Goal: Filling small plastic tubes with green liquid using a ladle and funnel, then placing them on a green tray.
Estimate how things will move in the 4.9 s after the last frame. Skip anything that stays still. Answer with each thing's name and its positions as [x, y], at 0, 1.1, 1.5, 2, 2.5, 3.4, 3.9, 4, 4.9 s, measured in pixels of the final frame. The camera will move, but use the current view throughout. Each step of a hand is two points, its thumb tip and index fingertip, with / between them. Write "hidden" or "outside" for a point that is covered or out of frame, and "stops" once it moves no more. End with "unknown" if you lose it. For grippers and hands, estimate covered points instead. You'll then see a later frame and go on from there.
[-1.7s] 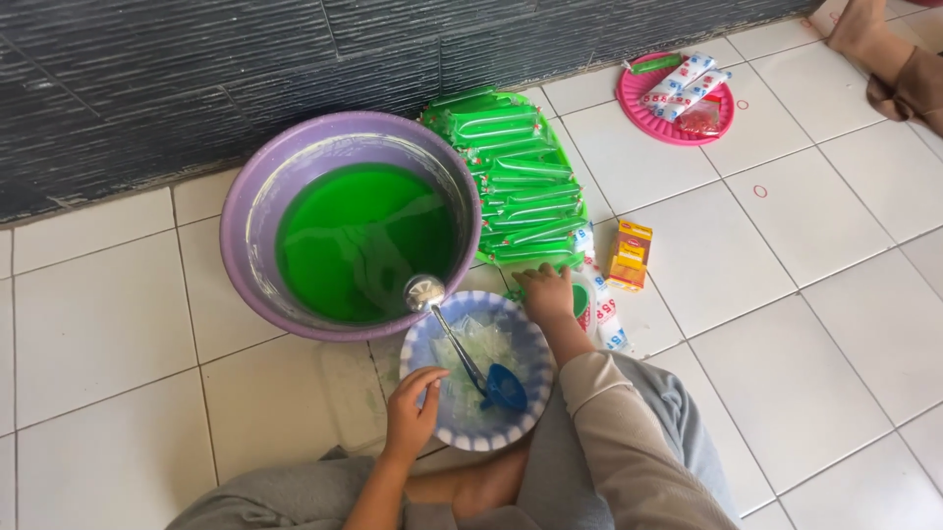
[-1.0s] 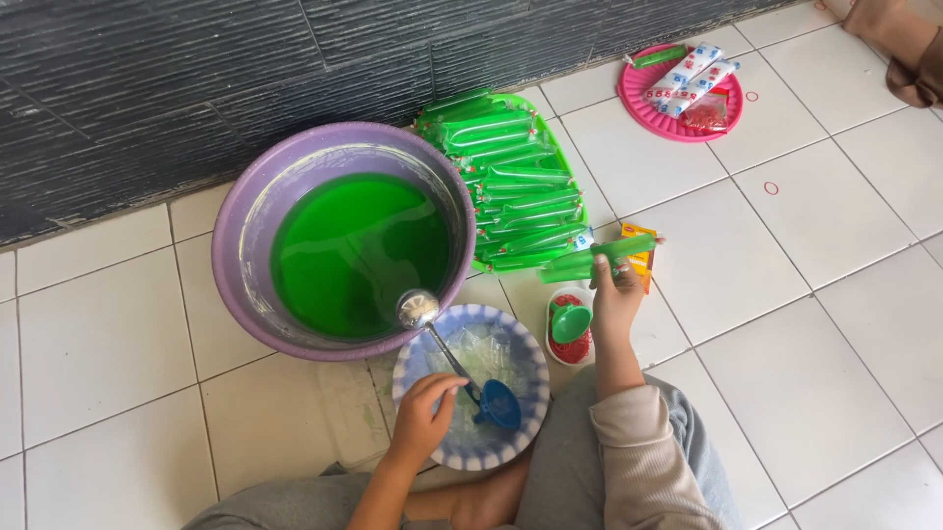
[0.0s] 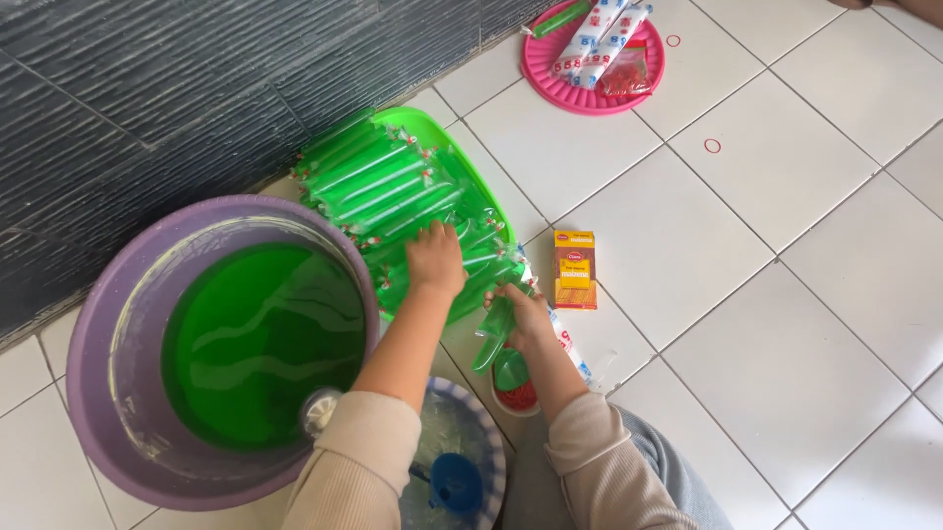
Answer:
bunch of green liquid-filled tubes: [501, 317] [500, 318] [503, 313] [522, 306] [521, 306] [520, 303] [512, 299] stops
green liquid-filled plastic tube: hidden hidden hidden [458, 304] [464, 252] [442, 243] hidden hidden hidden
left hand: [464, 276]/[446, 233] [484, 299]/[448, 297] [460, 278]/[451, 264] [456, 305]/[460, 300] [437, 279]/[445, 260] [413, 274]/[408, 268] [468, 237]/[481, 218] [476, 238]/[494, 219] [429, 232]/[450, 209]
right hand: [493, 291]/[498, 283] [507, 294]/[519, 291] [506, 292]/[519, 283] [525, 288]/[543, 282] [526, 282]/[549, 282] [518, 286]/[531, 281] [510, 287]/[524, 283] [508, 286]/[523, 281] [504, 282]/[517, 277]

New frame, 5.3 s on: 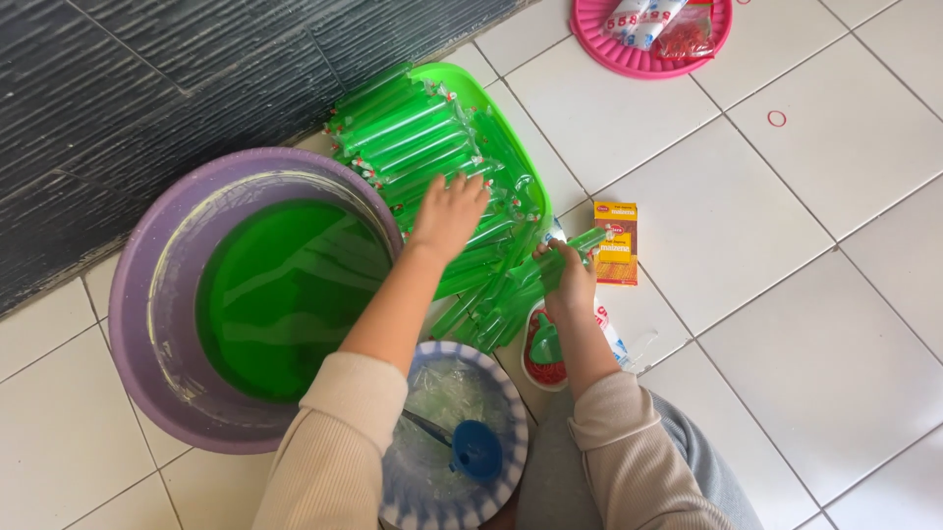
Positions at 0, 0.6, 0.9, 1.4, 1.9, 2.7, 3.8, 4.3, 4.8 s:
bunch of green liquid-filled tubes: [550, 266] [540, 270] [546, 268] [527, 255] [529, 288] [530, 283] [529, 285] [529, 285] [522, 306]
left hand: [468, 210]/[478, 207] [435, 165]/[435, 166] [416, 162]/[417, 166] [513, 263]/[509, 244] [448, 237]/[449, 242] [458, 290]/[462, 298] [473, 251]/[467, 237] [517, 288]/[508, 282] [451, 234]/[445, 224]
right hand: [555, 245]/[564, 244] [547, 249]/[558, 249] [551, 246]/[560, 246] [533, 237]/[535, 223] [543, 244]/[542, 245] [549, 245]/[550, 250] [547, 247]/[547, 250] [566, 237]/[548, 243] [583, 241]/[579, 242]

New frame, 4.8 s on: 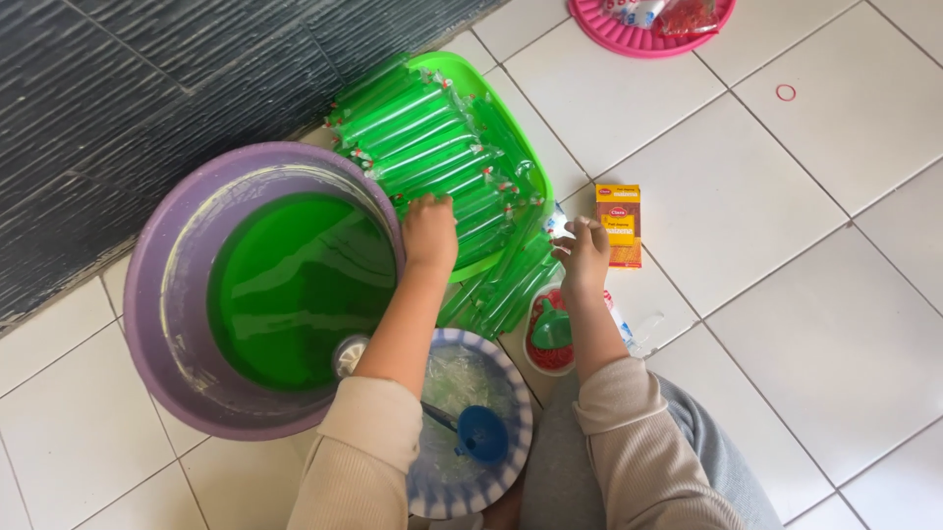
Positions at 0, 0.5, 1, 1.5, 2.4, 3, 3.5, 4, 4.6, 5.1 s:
green liquid-filled plastic tube: hidden hidden hidden [469, 192] [510, 173] [457, 183] hidden hidden hidden hidden
green liquid-filled plastic tube: hidden hidden hidden hidden hidden hidden [532, 265] [542, 256] [528, 153] [500, 139]
left hand: [450, 219]/[444, 208] [525, 283]/[518, 261] [456, 180]/[460, 171] [470, 196]/[467, 187] [484, 224]/[479, 229] [425, 196]/[424, 200] [457, 276]/[463, 284] [526, 297]/[509, 285] [472, 339]/[460, 305] [397, 396]/[396, 370]
right hand: [581, 220]/[578, 222] [541, 231]/[552, 230] [571, 221]/[569, 222] [499, 266]/[498, 259] [563, 218]/[553, 220] [543, 231]/[541, 235] [530, 257]/[558, 233] [551, 226]/[559, 228] [564, 179]/[567, 168] [539, 248]/[530, 247]

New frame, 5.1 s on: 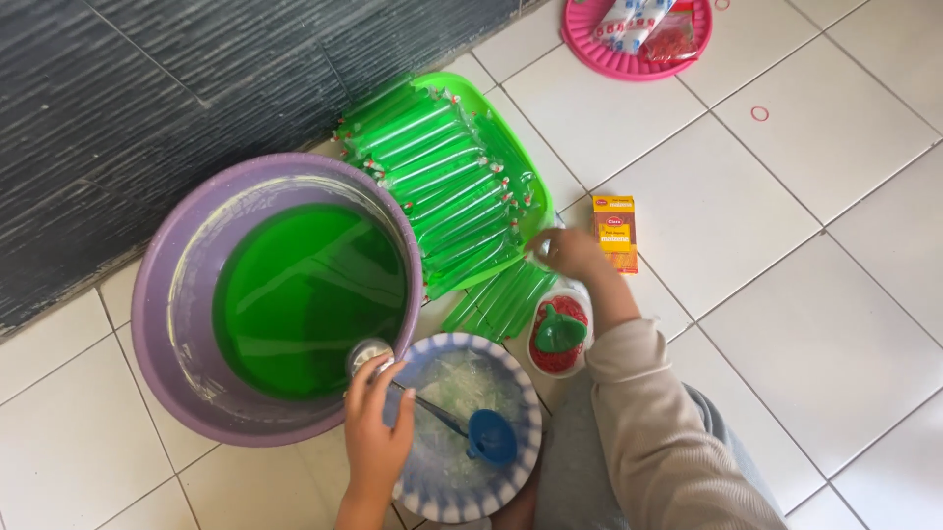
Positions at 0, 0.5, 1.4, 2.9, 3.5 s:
green liquid-filled plastic tube: hidden [520, 301] [504, 147] [501, 140] [514, 135]
left hand: [408, 390]/[406, 366] [387, 338]/[374, 316] [342, 341]/[337, 331] stops
right hand: [536, 252]/[527, 252] [525, 311]/[512, 292] [508, 167]/[522, 153] [527, 151]/[521, 140] [495, 310]/[474, 301]

